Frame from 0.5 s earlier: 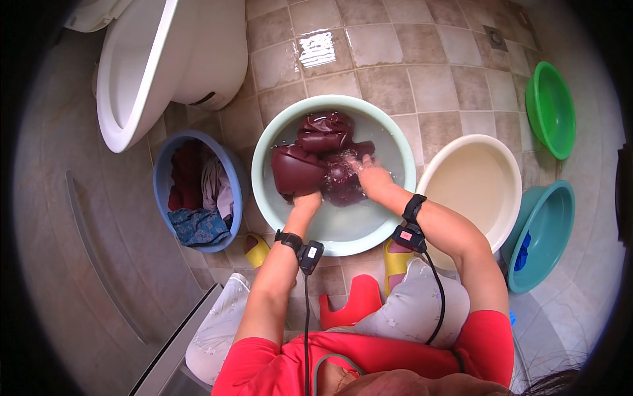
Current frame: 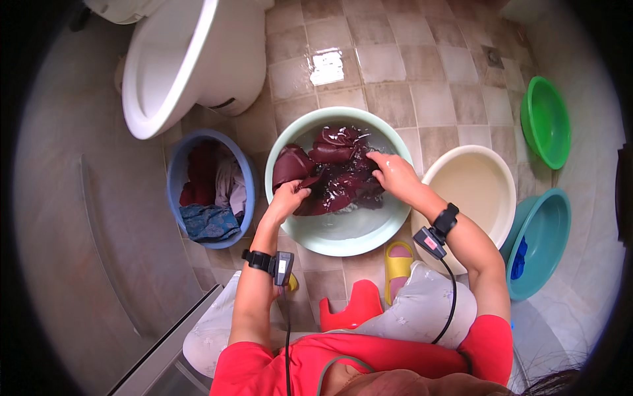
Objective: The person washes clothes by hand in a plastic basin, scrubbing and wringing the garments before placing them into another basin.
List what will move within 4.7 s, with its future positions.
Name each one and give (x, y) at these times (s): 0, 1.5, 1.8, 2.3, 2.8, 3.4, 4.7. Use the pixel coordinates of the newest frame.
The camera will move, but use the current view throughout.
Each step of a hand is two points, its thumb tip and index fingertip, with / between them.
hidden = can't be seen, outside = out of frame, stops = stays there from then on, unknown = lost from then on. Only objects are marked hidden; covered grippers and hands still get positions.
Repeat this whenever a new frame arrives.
dark maroon garment: (331, 173) (308, 294) (305, 193) (319, 195) (323, 216) (349, 241) (350, 188)
left hand: (308, 190)/(306, 189) (300, 276)/(273, 262) (269, 281)/(227, 265) (287, 182)/(281, 171) (290, 189)/(274, 154) (345, 224)/(337, 195) (343, 227)/(333, 185)
right hand: (380, 171)/(371, 156) (373, 185)/(366, 132) (319, 224)/(318, 183) (328, 245)/(341, 183) (331, 230)/(323, 205) (352, 253)/(336, 186) (375, 200)/(364, 179)

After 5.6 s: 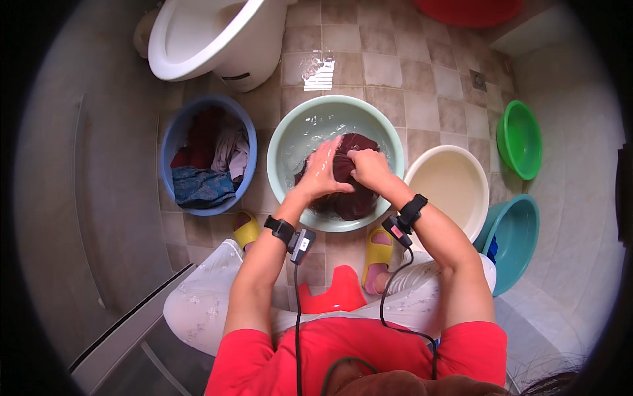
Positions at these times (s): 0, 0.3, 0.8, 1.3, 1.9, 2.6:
dark maroon garment: (346, 175) (333, 172) (349, 153) (327, 171) (339, 171) (326, 171)
left hand: (351, 189)/(339, 138) (357, 164)/(326, 138) (350, 166)/(334, 150) (337, 202)/(326, 163) (332, 199)/(328, 166) (358, 181)/(327, 144)
right hand: (356, 170)/(351, 161) (344, 180)/(334, 161) (381, 209)/(373, 175) (346, 183)/(336, 159) (353, 183)/(350, 172) (346, 163)/(339, 143)

